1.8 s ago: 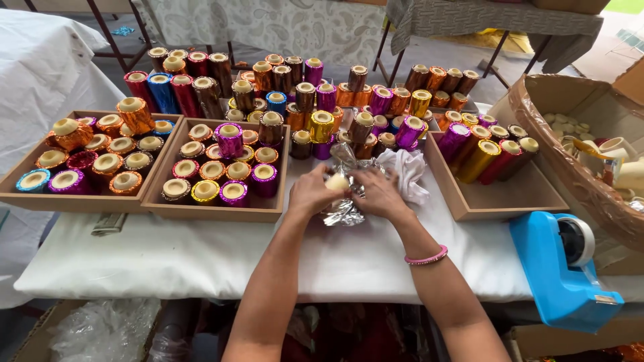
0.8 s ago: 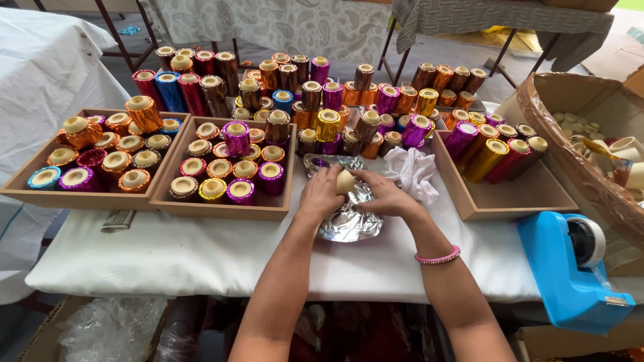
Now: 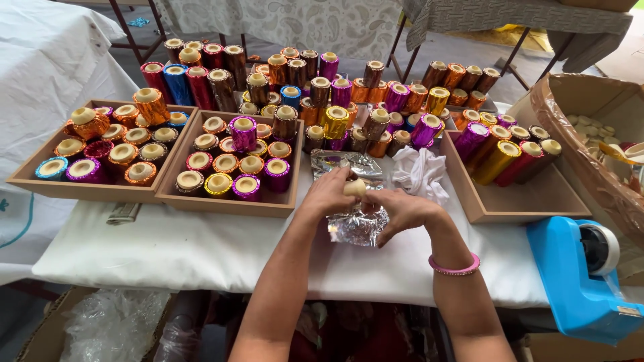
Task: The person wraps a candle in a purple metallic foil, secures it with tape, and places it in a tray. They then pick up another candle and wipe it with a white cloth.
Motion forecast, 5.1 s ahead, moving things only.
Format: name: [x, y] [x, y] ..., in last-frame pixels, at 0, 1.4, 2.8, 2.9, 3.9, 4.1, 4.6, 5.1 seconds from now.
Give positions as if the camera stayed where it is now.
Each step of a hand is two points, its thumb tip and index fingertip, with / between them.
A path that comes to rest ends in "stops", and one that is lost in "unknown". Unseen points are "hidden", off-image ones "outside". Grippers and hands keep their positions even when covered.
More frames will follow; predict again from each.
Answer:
purple metallic foil sheet: [352, 206] [366, 190] [366, 193] [365, 190] [356, 193] [350, 181] [361, 186] [355, 186]
left hand: [355, 199]/[352, 176] [354, 196]/[352, 184] [358, 202]/[354, 200] [359, 196]/[353, 197] [357, 173]/[348, 162] [369, 201]/[354, 190] [354, 208]/[351, 181] [351, 209]/[347, 180]
right hand: [379, 245]/[364, 208] [385, 202]/[379, 184] [381, 169]/[388, 156] [390, 163]/[395, 147] [360, 214]/[360, 190] [357, 211]/[360, 181] [377, 164]/[381, 154] [361, 208]/[360, 187]

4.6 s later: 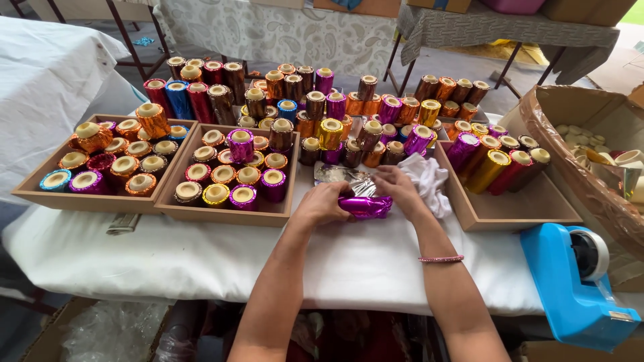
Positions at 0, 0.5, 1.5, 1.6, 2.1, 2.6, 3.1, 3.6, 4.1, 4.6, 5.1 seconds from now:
left hand: [352, 221]/[349, 193] [349, 221]/[345, 193] [352, 208]/[347, 192] [356, 205]/[352, 196] [355, 206]/[351, 199] [349, 201]/[338, 168] [346, 189]/[344, 167] [343, 191]/[345, 181] [345, 193]/[350, 187] [348, 192]/[348, 186] [343, 190]/[343, 185]
right hand: [374, 177]/[378, 168] [359, 220]/[357, 200] [364, 206]/[358, 203] [363, 202]/[358, 199] [369, 188]/[365, 185] [357, 211]/[356, 180] [359, 208]/[358, 178] [387, 177]/[388, 167] [361, 205]/[356, 186] stops

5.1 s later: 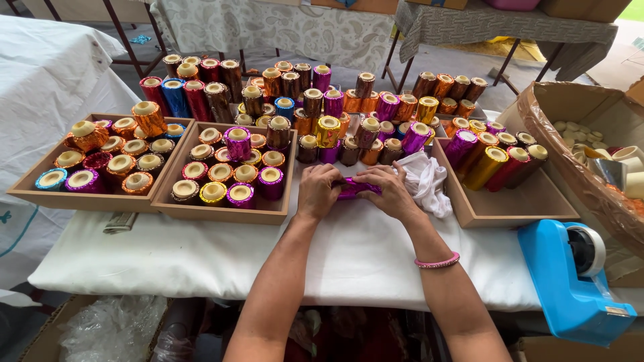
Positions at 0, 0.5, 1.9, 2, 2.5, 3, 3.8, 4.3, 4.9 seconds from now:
piece of clear tape: hidden hidden [607, 291] [607, 288] [614, 309] hidden hidden hidden hidden
left hand: [340, 185]/[340, 180] [358, 192]/[349, 165] [352, 189]/[351, 181] [351, 190]/[351, 181] [349, 188]/[349, 179] [351, 188]/[349, 179] [348, 194]/[348, 180] [350, 191]/[348, 180] [346, 188]/[345, 178]
right hand: [359, 198]/[354, 181] [360, 195]/[354, 180] [611, 297]/[614, 301] [615, 296]/[609, 299] [627, 319]/[615, 313] [510, 297]/[512, 294] [364, 167]/[377, 147] [358, 177]/[371, 157] [362, 192]/[376, 172]

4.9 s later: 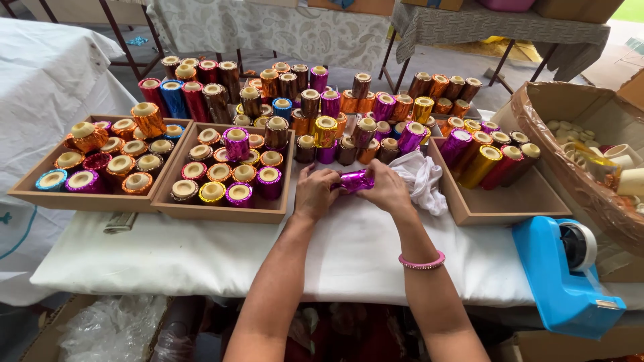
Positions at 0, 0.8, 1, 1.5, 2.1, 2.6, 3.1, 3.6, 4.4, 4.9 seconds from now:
purple metallic foil sheet: [354, 181] [344, 167] [345, 171] [349, 178] [343, 178] [342, 172] [348, 174] [344, 177] [344, 182] [344, 182]
left hand: [341, 190]/[340, 180] [348, 179]/[308, 145] [346, 185]/[316, 143] [352, 198]/[343, 149] [351, 192]/[339, 162] [352, 183]/[333, 159] [351, 187]/[339, 157] [341, 174]/[334, 172] [340, 174]/[339, 168] [342, 177]/[336, 158]
right hand: [357, 194]/[370, 174] [345, 186]/[362, 146] [356, 183]/[359, 147] [360, 190]/[362, 175] [357, 185]/[356, 177] [352, 179]/[358, 153] [352, 173]/[355, 165] [353, 171]/[353, 164] [355, 170]/[356, 166] [346, 176]/[345, 169]

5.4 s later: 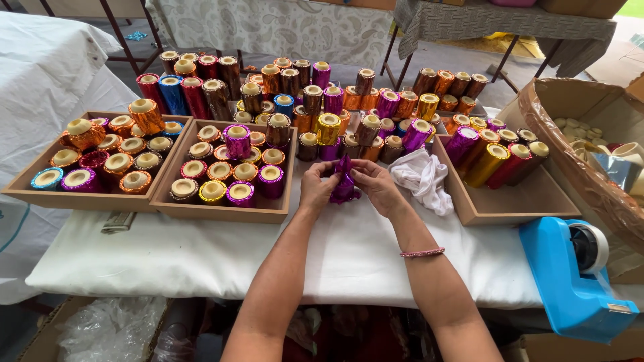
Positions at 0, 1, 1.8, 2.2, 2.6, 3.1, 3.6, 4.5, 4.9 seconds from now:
purple metallic foil sheet: [343, 181] [345, 186] [342, 187] [342, 185] [345, 185] [354, 184] stops
piece of clear tape: hidden hidden hidden hidden hidden hidden hidden [618, 287] [617, 309]
left hand: [341, 172]/[340, 163] [342, 178]/[342, 165] [336, 177]/[337, 170] [337, 187]/[341, 169] [340, 188]/[343, 178] [352, 190]/[352, 187] [355, 188]/[354, 181] [356, 192]/[355, 179] [351, 193]/[353, 180]
right hand: [355, 170]/[350, 162] [348, 179]/[344, 168] [347, 192]/[342, 178] [345, 188]/[345, 184] [352, 187]/[349, 183] [356, 165]/[353, 168] [451, 233]/[459, 222] [643, 304]/[633, 303] [619, 319]/[614, 312]

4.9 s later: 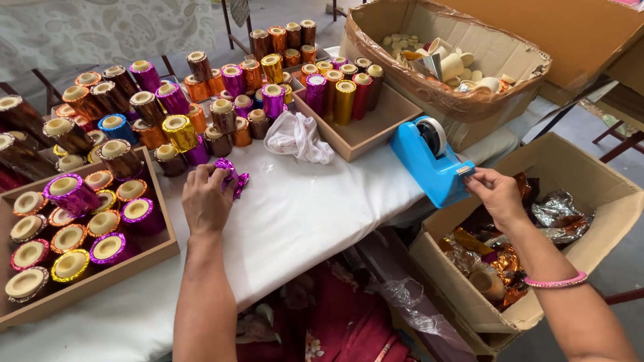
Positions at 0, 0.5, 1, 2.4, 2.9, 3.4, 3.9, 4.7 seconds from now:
purple metallic foil sheet: [230, 178] [224, 180] [222, 175] [216, 171] [220, 173] [218, 172] [214, 168] [212, 171]
left hand: [231, 185]/[225, 172] [228, 181]/[220, 173] [226, 178]/[215, 170] [224, 181]/[216, 165] [230, 172]/[218, 167] [231, 180]/[204, 157] [227, 182]/[199, 161] [215, 176]/[194, 159]
right hand: [469, 179]/[465, 175] [374, 207]/[375, 202] [218, 146]/[211, 134] [230, 164]/[229, 153] [244, 168]/[238, 163] [244, 150]/[242, 139] [220, 149]/[225, 140] [219, 190]/[215, 175]

